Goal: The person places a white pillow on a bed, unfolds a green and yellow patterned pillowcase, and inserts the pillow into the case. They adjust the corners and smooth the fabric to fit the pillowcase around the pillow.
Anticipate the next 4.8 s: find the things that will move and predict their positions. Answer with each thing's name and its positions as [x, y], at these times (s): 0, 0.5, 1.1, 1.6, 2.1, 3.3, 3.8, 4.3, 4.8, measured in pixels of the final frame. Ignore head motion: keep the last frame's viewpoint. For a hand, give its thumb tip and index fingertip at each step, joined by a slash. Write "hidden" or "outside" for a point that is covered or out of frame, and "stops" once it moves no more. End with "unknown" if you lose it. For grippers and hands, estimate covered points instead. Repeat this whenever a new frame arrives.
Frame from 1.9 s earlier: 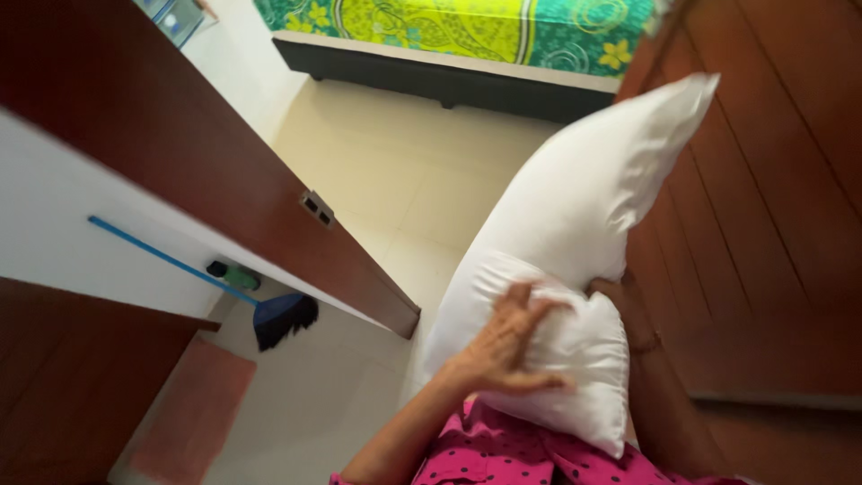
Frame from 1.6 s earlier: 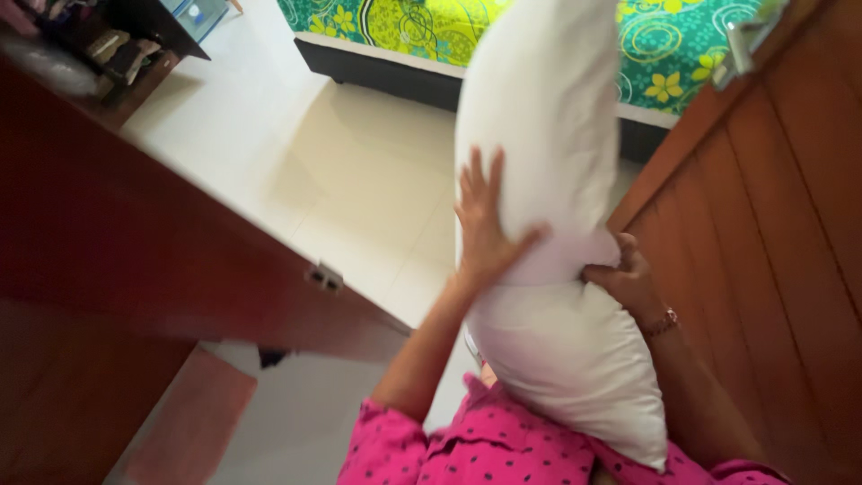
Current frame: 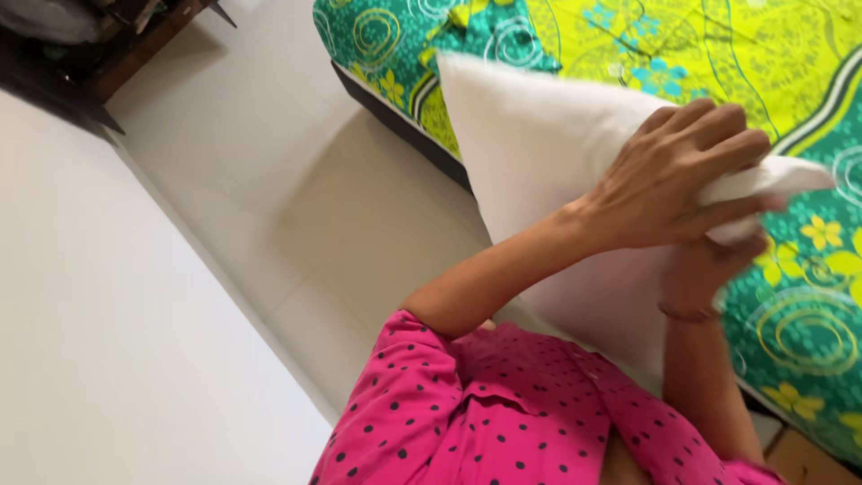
white pillow: [579, 202] [611, 67] [589, 95] [615, 103] [608, 126] stops
green and yellow floral pillowcase: hidden hidden hidden [476, 102] [471, 111] [547, 46] [550, 55] [603, 44] [600, 64]
left hand: [746, 210]/[762, 139] outside [495, 110]/[485, 106] [471, 106]/[452, 98] [470, 111]/[461, 106] [554, 36]/[555, 11] [539, 16]/[541, 13] outside outside
right hand: [756, 228]/[755, 179] [764, 128]/[792, 120] [648, 89]/[690, 67] [577, 159]/[610, 130] [516, 175]/[543, 138] [569, 39]/[558, 30] [588, 69]/[580, 71] [773, 156]/[772, 160] [823, 180]/[836, 169]

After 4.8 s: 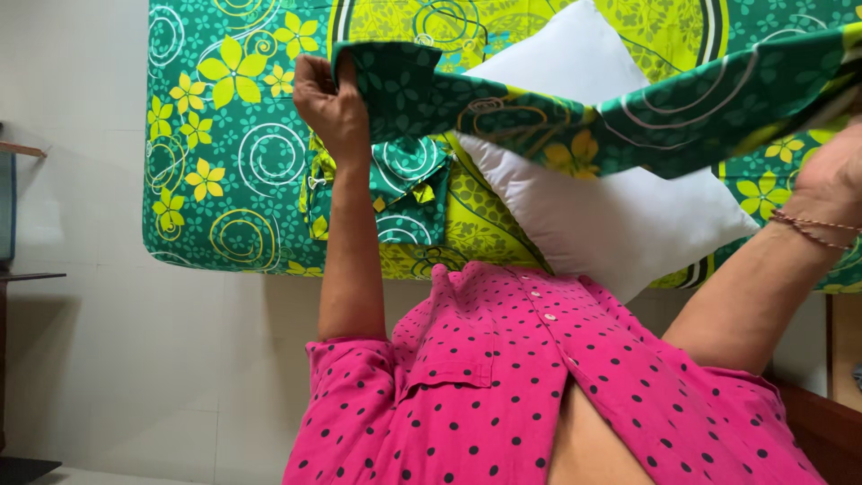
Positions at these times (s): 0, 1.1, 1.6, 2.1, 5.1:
green and yellow floral pillowcase: [593, 128] [558, 145] [582, 71] [633, 95] [403, 160]
left hand: [342, 54]/[337, 82] [448, 128]/[412, 95] [472, 68]/[474, 52] [526, 129]/[506, 125] unknown
right hand: outside [708, 66]/[719, 35] unknown

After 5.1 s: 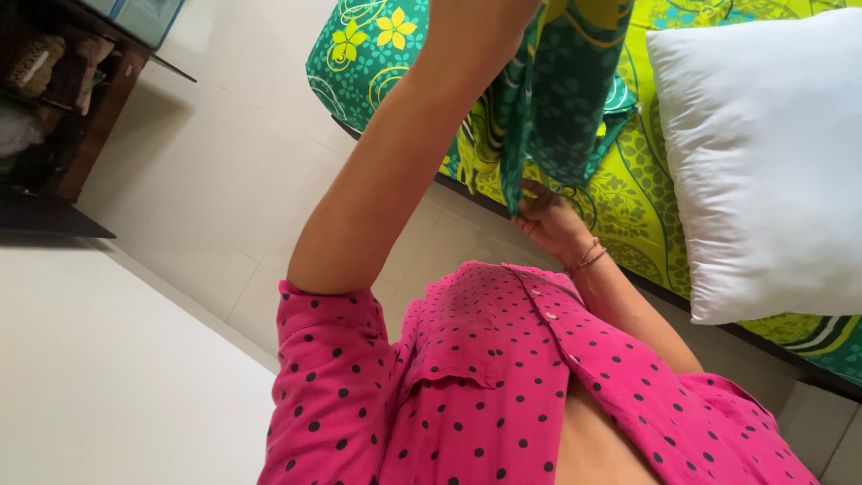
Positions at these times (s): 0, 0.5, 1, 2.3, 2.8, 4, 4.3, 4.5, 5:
green and yellow floral pillowcase: [566, 88] [537, 75] [483, 91] [447, 1] [443, 47] [441, 132] [437, 137] [435, 131] [421, 98]
right hand: [522, 205]/[517, 183] [602, 123]/[628, 88] [616, 75]/[618, 63] outside [501, 66]/[495, 66] [452, 104]/[482, 87] [449, 109]/[467, 101] [442, 88]/[450, 80] [352, 63]/[352, 55]

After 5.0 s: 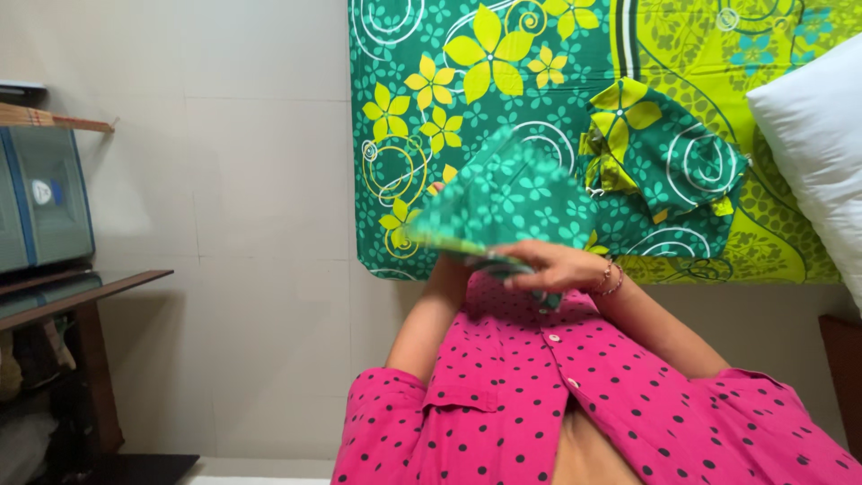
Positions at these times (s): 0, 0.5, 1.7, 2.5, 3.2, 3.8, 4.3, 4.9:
green and yellow floral pillowcase: [505, 209] [490, 212] [456, 203] [501, 187] stops
green and yellow floral pillowcase: [667, 151] [667, 151] [667, 151] [671, 145] [710, 123] [684, 143] [717, 131] [781, 89]
left hand: [453, 188]/[490, 176] [468, 179]/[479, 181] [402, 234]/[390, 234] [557, 219]/[551, 198] [633, 161]/[636, 154] [608, 173]/[605, 170] [671, 145]/[690, 95] [650, 70]/[658, 61]
right hand: [511, 287]/[483, 262] [543, 262]/[521, 250] [537, 201]/[544, 183] [654, 177]/[655, 190] [736, 144]/[738, 153] [713, 133]/[736, 120] [738, 140]/[737, 127] [831, 80]/[831, 75]

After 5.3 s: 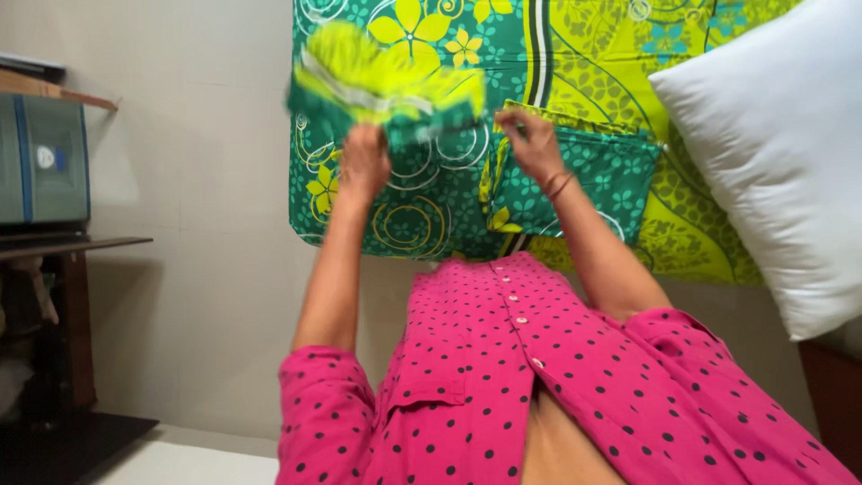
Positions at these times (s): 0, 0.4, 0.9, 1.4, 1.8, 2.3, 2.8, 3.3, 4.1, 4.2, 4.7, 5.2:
green and yellow floral pillowcase: [391, 88] [427, 135] stops
green and yellow floral pillowcase: [582, 186] [582, 186] [588, 190] [625, 198] [692, 206] outside outside [819, 242] [703, 233] [696, 240] [662, 253] [703, 245]
left hand: [383, 144]/[383, 140] [464, 231]/[464, 223] [515, 192]/[494, 167] [624, 265]/[635, 260] [649, 220]/[631, 192] [787, 96]/[795, 73] [767, 155]/[792, 80] [630, 183]/[640, 199] [554, 134]/[583, 100] [548, 157]/[593, 129] [577, 156]/[616, 130] [569, 182]/[603, 178]
right hand: [506, 129]/[502, 124] [574, 217]/[579, 212] [614, 245]/[611, 234] [629, 202]/[618, 200] [678, 192]/[661, 184] outside outside outside [746, 324]/[725, 313] [712, 335]/[686, 326] [743, 235]/[706, 228] [803, 172]/[753, 162]

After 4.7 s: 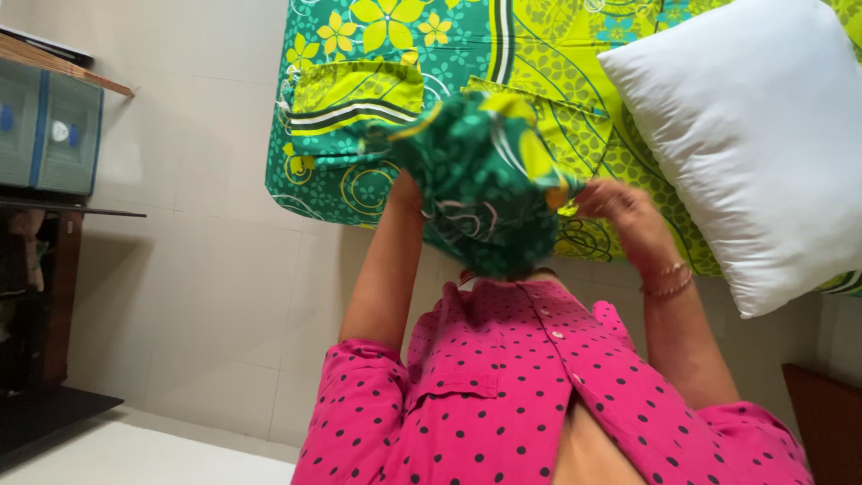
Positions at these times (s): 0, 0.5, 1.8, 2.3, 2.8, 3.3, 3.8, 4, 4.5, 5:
green and yellow floral pillowcase: [482, 182] [524, 179] [571, 121] [554, 112] [541, 50] outside [498, 139] [493, 160] [474, 143] [454, 162]
left hand: [436, 106]/[475, 89] [445, 139]/[479, 141] [456, 92]/[453, 77] [442, 77]/[432, 59] outside outside [436, 172]/[426, 178] [431, 199]/[424, 201] [410, 141]/[388, 125] [414, 178]/[392, 169]
right hand: [595, 197]/[575, 197] [632, 134]/[598, 127] [710, 79]/[715, 64] [726, 41]/[730, 11] outside outside [605, 158]/[608, 154] [588, 166]/[590, 163] [525, 101]/[539, 84] [494, 158]/[502, 154]

